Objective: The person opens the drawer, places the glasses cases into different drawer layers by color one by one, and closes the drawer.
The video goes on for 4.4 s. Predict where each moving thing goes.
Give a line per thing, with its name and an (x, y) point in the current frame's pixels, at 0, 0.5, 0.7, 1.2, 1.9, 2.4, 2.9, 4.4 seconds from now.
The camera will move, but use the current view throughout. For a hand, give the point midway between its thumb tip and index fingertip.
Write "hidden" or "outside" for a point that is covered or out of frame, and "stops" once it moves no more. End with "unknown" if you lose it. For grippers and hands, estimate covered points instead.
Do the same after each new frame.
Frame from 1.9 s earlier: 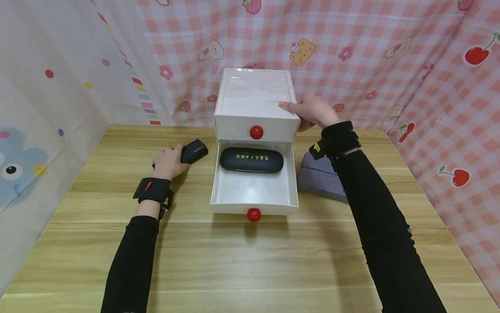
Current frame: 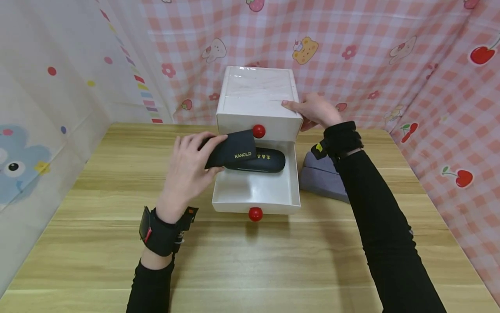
black rectangular glasses case: (222, 150) (255, 174) (255, 177) (259, 183) (258, 185) (254, 187) stops
left hand: (225, 154) (254, 175) (257, 179) (261, 184) (261, 186) (257, 187) (256, 187) (261, 210)

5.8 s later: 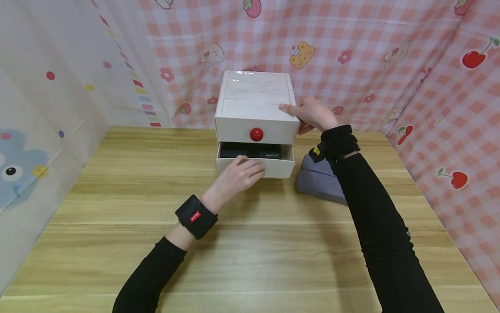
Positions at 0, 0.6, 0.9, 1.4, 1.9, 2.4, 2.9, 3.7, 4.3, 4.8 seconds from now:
white drawer with red knob: (255, 168) (255, 156) (255, 154) stops
left hand: (258, 170) (258, 160) (258, 159) (259, 157) (259, 158) (249, 139) (227, 113) (229, 111) (221, 121) (222, 119)
right hand: (283, 114) (284, 115) (284, 114) (283, 114) (284, 115) (283, 114) (283, 114) (285, 112) (281, 147) (257, 171)

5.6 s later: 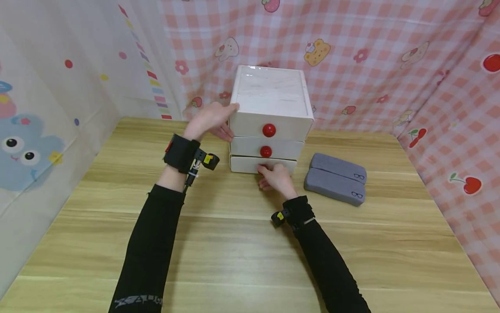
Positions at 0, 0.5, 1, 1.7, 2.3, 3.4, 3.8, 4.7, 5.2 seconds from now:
white drawer with red knob: (263, 166) (263, 166) (263, 168) (261, 183) (260, 196) (263, 199) stops
right hand: (256, 170) (256, 170) (257, 173) (255, 191) (257, 207) (297, 189) (326, 181) (327, 187) (328, 180)

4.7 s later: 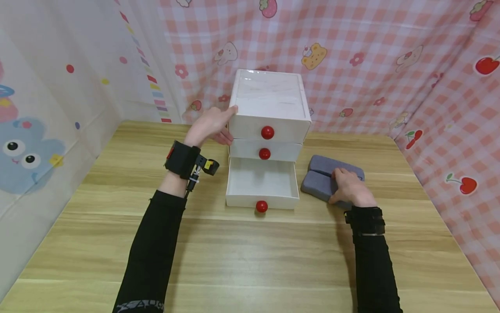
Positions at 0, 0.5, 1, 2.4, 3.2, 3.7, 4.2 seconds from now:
gray glasses case: (330, 190) (330, 183) (318, 175) (259, 180) (261, 177) (261, 165) (259, 164)
right hand: (325, 188) (326, 182) (316, 174) (258, 179) (253, 188) (253, 179) (266, 177)

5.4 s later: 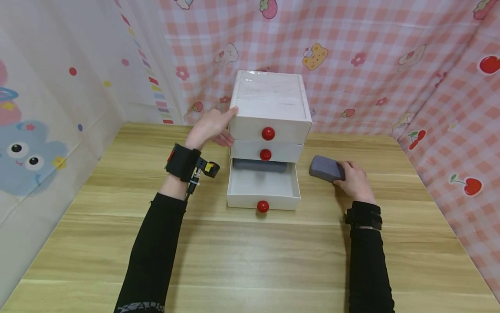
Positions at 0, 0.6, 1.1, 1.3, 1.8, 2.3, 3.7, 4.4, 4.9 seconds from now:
gray glasses case: (337, 172) (337, 174) (334, 172) (325, 171) (282, 177) (262, 179) (259, 180) (260, 173) (260, 173)
right hand: (332, 171) (333, 174) (331, 171) (321, 171) (280, 176) (261, 178) (257, 180) (258, 201) (259, 203)

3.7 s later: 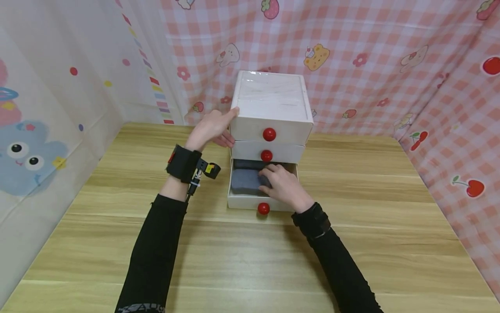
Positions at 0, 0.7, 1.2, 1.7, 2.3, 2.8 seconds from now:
white drawer with red knob: (264, 203) (264, 202) (264, 201) (263, 193) (263, 183) (263, 178)
right hand: (258, 181) (259, 202) (260, 204) (260, 197) (259, 187) (257, 183)

